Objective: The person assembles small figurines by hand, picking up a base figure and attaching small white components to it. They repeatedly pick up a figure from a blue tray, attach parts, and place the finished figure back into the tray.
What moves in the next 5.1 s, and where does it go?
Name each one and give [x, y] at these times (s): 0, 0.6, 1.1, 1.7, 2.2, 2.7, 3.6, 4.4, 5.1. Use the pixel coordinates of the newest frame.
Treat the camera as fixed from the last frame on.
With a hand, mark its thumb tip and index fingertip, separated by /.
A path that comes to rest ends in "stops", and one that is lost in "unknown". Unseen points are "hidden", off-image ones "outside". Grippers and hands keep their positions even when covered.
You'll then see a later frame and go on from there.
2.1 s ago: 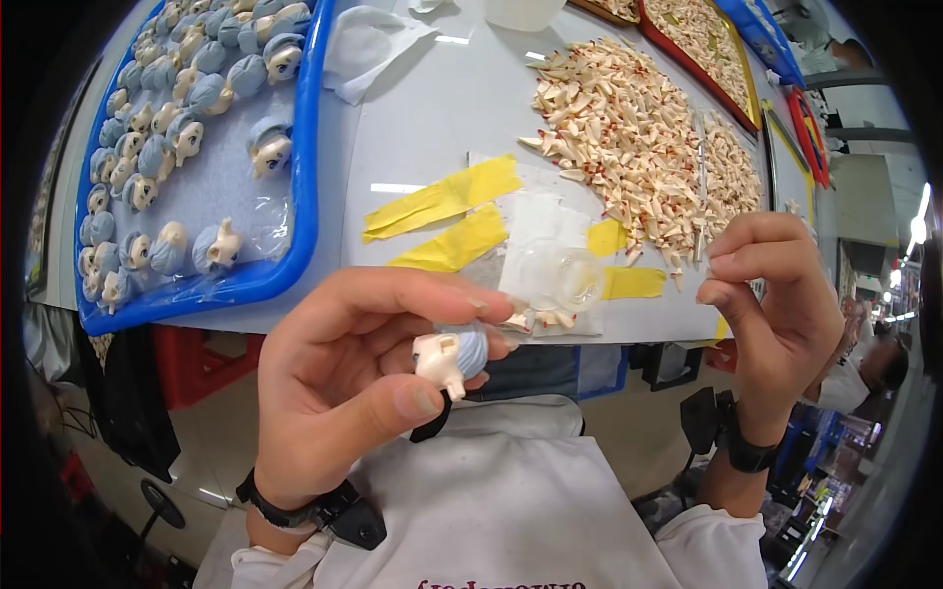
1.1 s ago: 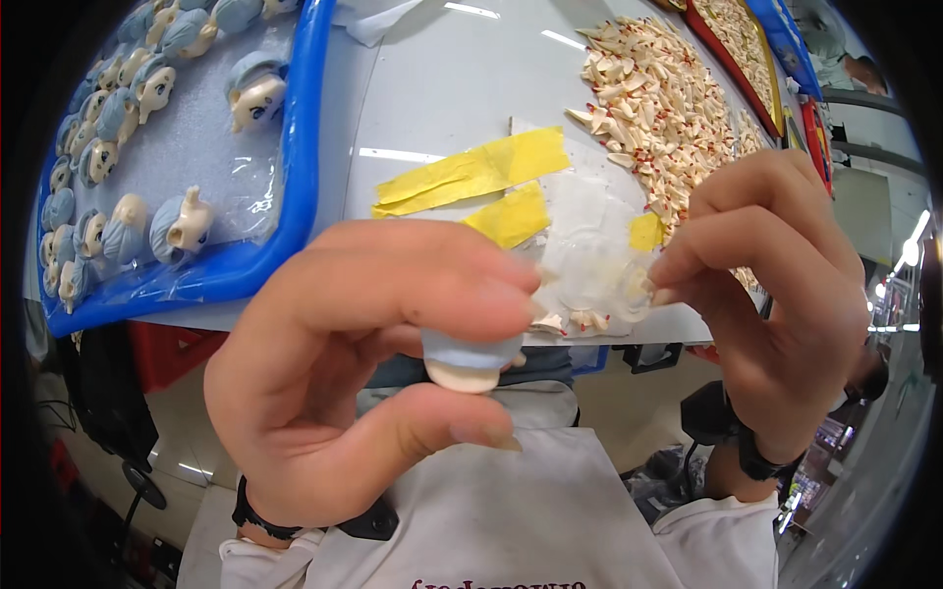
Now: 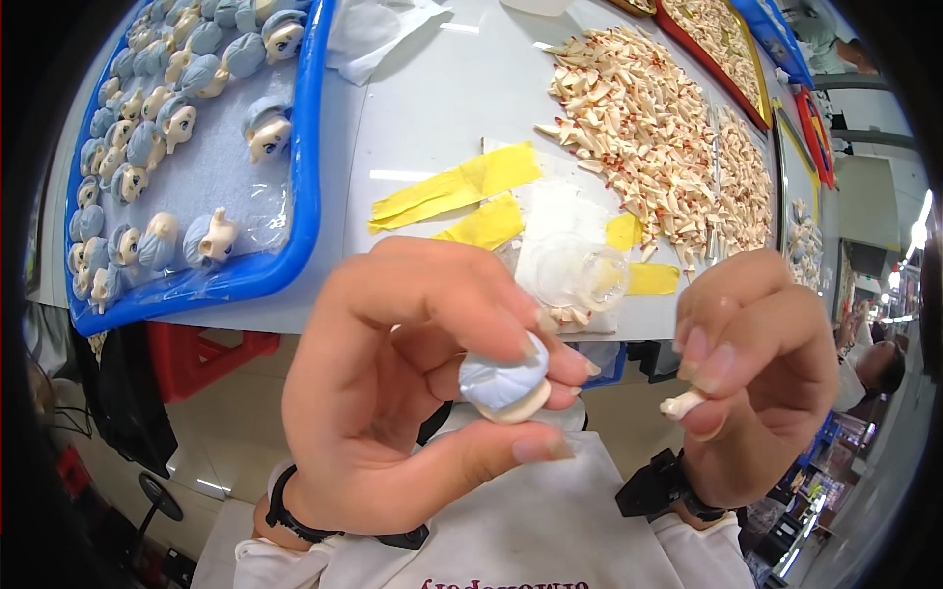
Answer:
blue-haired figurine head: [504, 378] [562, 400] [560, 397] [504, 320] [514, 316] [505, 359] [495, 353] [479, 355] [510, 388]
small white pointed ear piece: [681, 403] [625, 430] [597, 410] [534, 353] [558, 322] [551, 339] hidden hidden hidden
small white pointed ear piece: hidden hidden hidden hidden hidden [774, 213] [778, 258] [615, 277] [624, 313]
left hand: [581, 461]/[508, 319] [561, 475]/[525, 305] [553, 466]/[520, 334] [476, 346]/[479, 241] [529, 391]/[476, 246] [508, 450]/[469, 311] [521, 425]/[472, 292] [537, 456]/[481, 305] [554, 465]/[506, 339]
right hand: [662, 431]/[709, 378] [625, 445]/[668, 397] [573, 427]/[641, 401] [754, 230]/[754, 212] [785, 228]/[784, 210] [783, 223]/[783, 215] [786, 260]/[792, 250] [649, 288]/[663, 262] [642, 321]/[667, 297]

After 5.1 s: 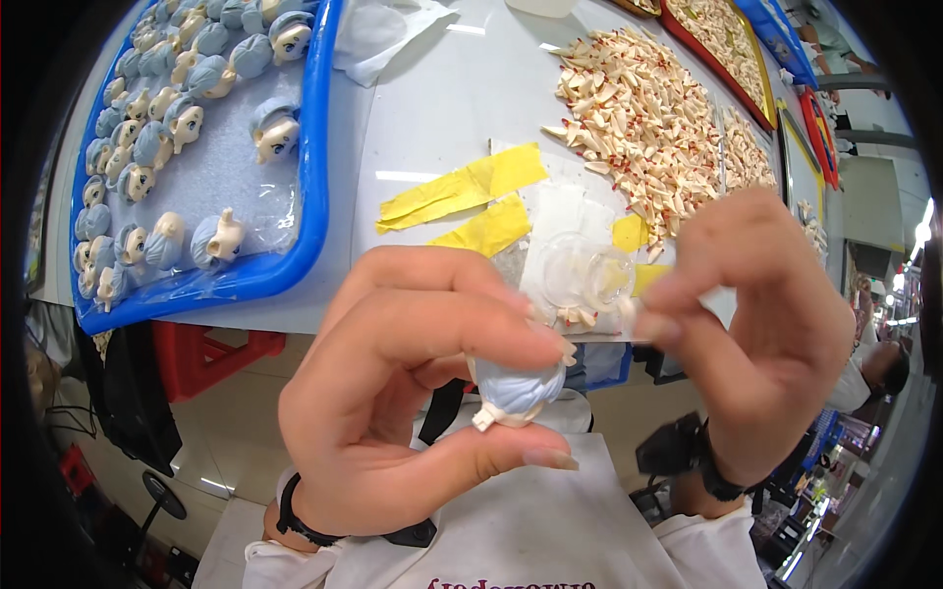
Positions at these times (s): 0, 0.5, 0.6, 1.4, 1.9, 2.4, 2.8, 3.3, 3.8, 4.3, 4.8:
blue-haired figurine head: [517, 389] [560, 433] [567, 451] [610, 429] [857, 303] [803, 290] hidden hidden hidden hidden hidden
small white pointed ear piece: [631, 314] [590, 442] [599, 450] [648, 402] hidden hidden hidden hidden hidden hidden hidden
blue-haired figurine head: hidden hidden hidden hidden hidden hidden hidden [148, 147] [394, 335] [491, 390] [507, 435]
small white pointed ear piece: hidden hidden hidden hidden hidden hidden hidden hidden [794, 220] [687, 280] [619, 299]
left hand: [561, 465]/[513, 339] [590, 470]/[572, 392] [584, 465]/[566, 404] [602, 495]/[603, 379] [164, 247]/[172, 230] [129, 221]/[114, 172] [175, 196]/[179, 136] [132, 158]/[135, 125] [415, 418]/[357, 281] [530, 450]/[506, 357] [518, 480]/[523, 408]
right hand: [648, 321]/[673, 297] [600, 412]/[643, 426] [600, 422]/[652, 435] [713, 436]/[673, 305] [881, 313]/[867, 270] [804, 293]/[809, 274] [778, 235]/[781, 202] [754, 203]/[759, 194] [799, 239]/[807, 223] [706, 293]/[728, 268] [647, 295]/[669, 273]

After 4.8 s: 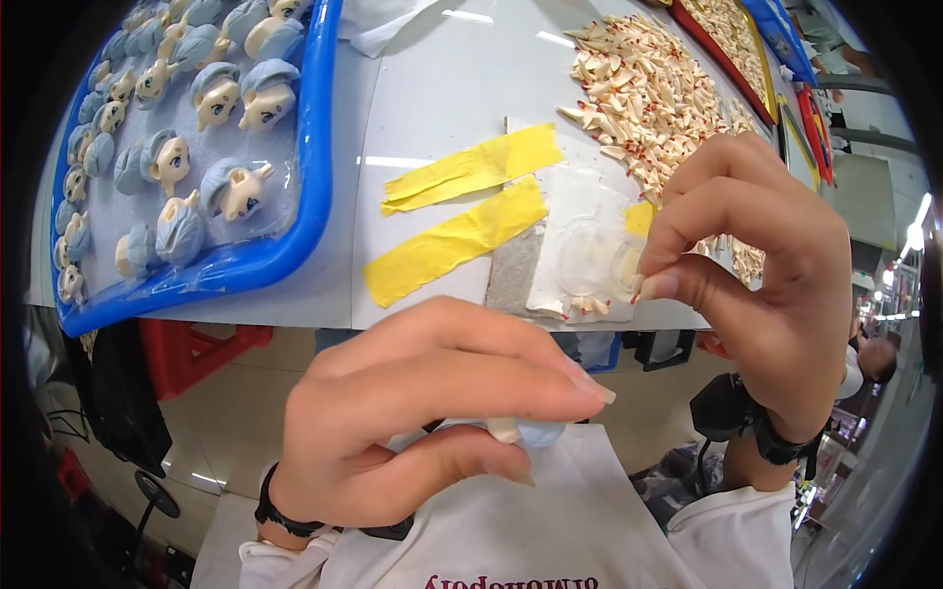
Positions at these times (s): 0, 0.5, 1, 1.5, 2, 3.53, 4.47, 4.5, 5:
blue-haired figurine head: [528, 431] [556, 387] [628, 400] [551, 372] [461, 337] [501, 351] [509, 386] [512, 384] [539, 364]
small white pointed ear piece: [637, 287] [697, 342] [671, 452] [580, 411] [473, 357] hidden hidden hidden hidden
small white pointed ear piece: hidden hidden hidden hidden hidden [772, 295] [647, 276] [637, 272] [621, 284]
left hand: [539, 477]/[545, 403] [579, 497]/[558, 327] [610, 440]/[643, 351] [586, 429]/[642, 398] [507, 392]/[439, 262] [519, 429]/[540, 387] [551, 461]/[501, 337] [556, 462]/[502, 335] [600, 448]/[518, 289]
right hand: [664, 284]/[689, 262] [674, 341]/[736, 324] [651, 499]/[707, 423] [651, 394]/[695, 420] [729, 200]/[731, 171] [786, 294]/[779, 284] [680, 282]/[702, 271] [666, 282]/[685, 272] [672, 287]/[678, 281]

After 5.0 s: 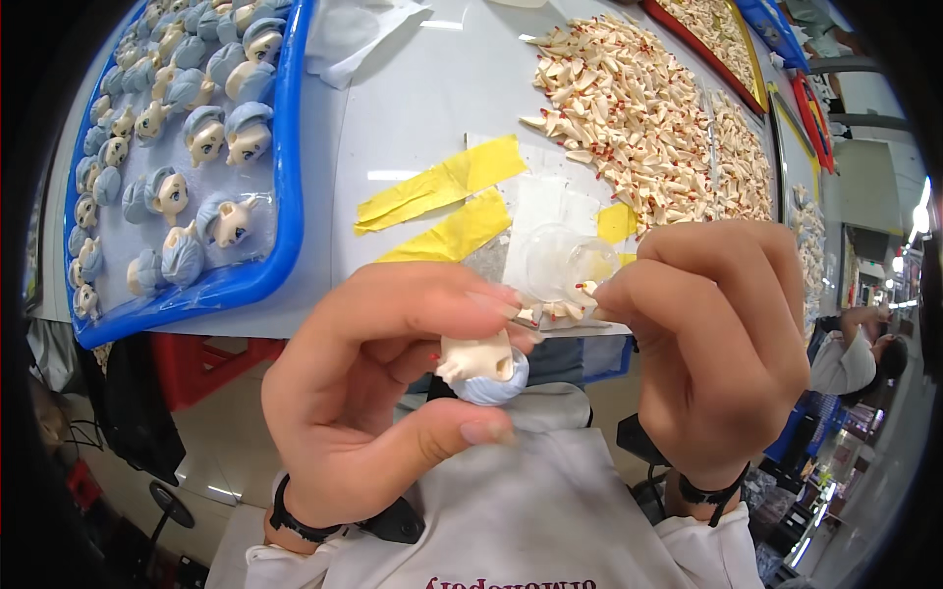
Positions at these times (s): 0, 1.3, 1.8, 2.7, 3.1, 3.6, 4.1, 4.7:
blue-haired figurine head: [205, 134] hidden hidden [161, 178] [120, 153] [368, 363] [438, 344] [481, 331]
small white pointed ear piece: hidden hidden hidden [800, 204] [790, 229] [746, 235] [608, 266] [590, 262]
left hand: [546, 451]/[468, 298] [166, 218]/[112, 148] [199, 147]/[194, 62] [188, 184]/[196, 124] [136, 207]/[118, 146] [425, 467]/[337, 314] [487, 399]/[438, 278] [522, 413]/[471, 255]
right hand: [645, 289]/[646, 282] [799, 285]/[798, 260] [766, 255]/[773, 198] [818, 219]/[816, 213] [815, 246]/[809, 238] [755, 245]/[770, 224] [640, 265]/[654, 246] [637, 254]/[640, 238]

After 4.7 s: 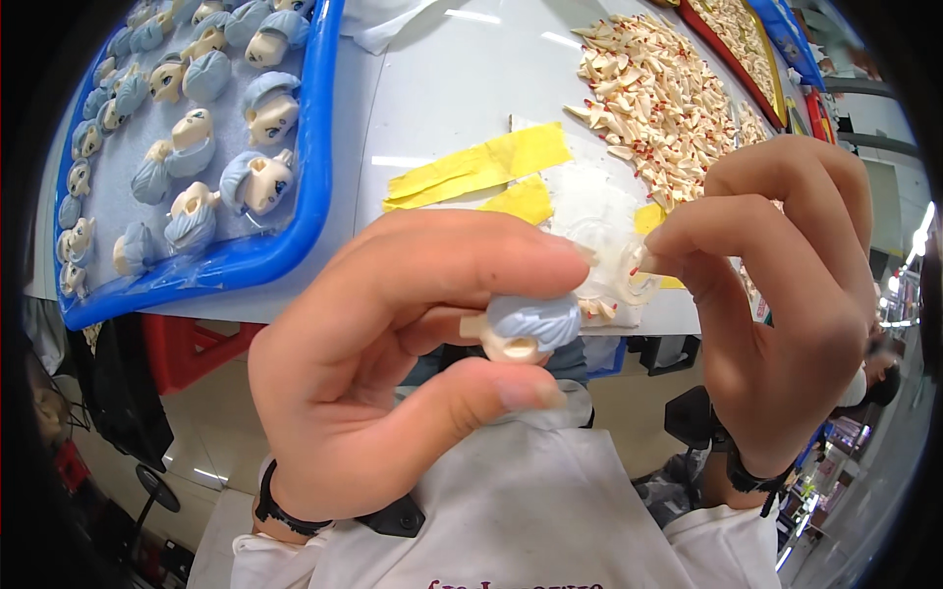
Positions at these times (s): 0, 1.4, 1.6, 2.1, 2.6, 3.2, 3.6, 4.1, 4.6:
blue-haired figurine head: [526, 327] [542, 329] [551, 333] [574, 346] [595, 359] [624, 414] [629, 424] [611, 403] [599, 421]
small white pointed ear piece: [638, 261] [561, 358] [557, 365] [574, 411] [612, 378] [649, 423] [650, 432] [632, 409] [623, 425]
left hand: [579, 419]/[528, 244] [548, 386]/[549, 274] [555, 396]/[553, 288] [565, 405]/[574, 334] [586, 408]/[606, 284] [631, 443]/[632, 365] [608, 427]/[629, 384] [640, 459]/[622, 350] [643, 466]/[610, 360]
right hand: [683, 257]/[695, 241] [703, 180]/[703, 158] [717, 161]/[723, 149] [756, 165]/[748, 146] [739, 280]/[763, 227] [680, 391]/[697, 408] [655, 417]/[695, 424] [626, 398]/[671, 386] [630, 398]/[665, 410]

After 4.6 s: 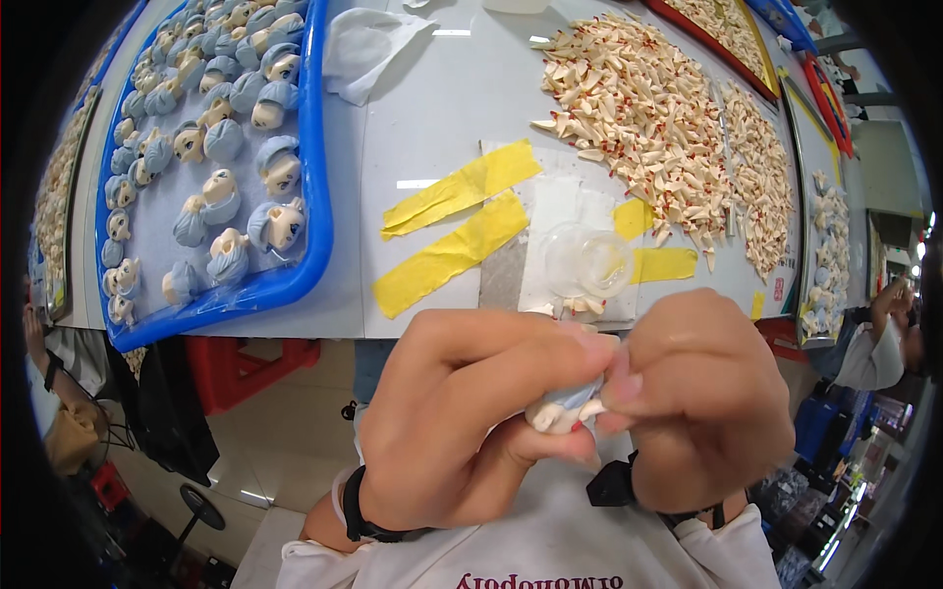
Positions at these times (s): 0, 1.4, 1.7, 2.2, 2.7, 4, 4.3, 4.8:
blue-haired figurine head: [564, 405] [515, 446] [541, 453] [554, 454] [554, 443] [488, 370] [507, 370] [546, 392]
small white pointed ear piece: [591, 409] [656, 443] [578, 470] [576, 461] [572, 448] [611, 276] [621, 258] [574, 408]
left hand: [613, 449]/[571, 348] [543, 489]/[516, 402] [558, 501]/[542, 408] [577, 486]/[553, 414] [575, 472]/[567, 406] [508, 404]/[475, 326] [534, 430]/[493, 322] [573, 475]/[515, 359]
right hand: [605, 386]/[629, 394] [633, 457]/[640, 427] [575, 491]/[595, 450] [578, 474]/[601, 434] [575, 438]/[610, 428] [636, 250]/[644, 241] [645, 244]/[658, 245] [606, 375]/[619, 383]

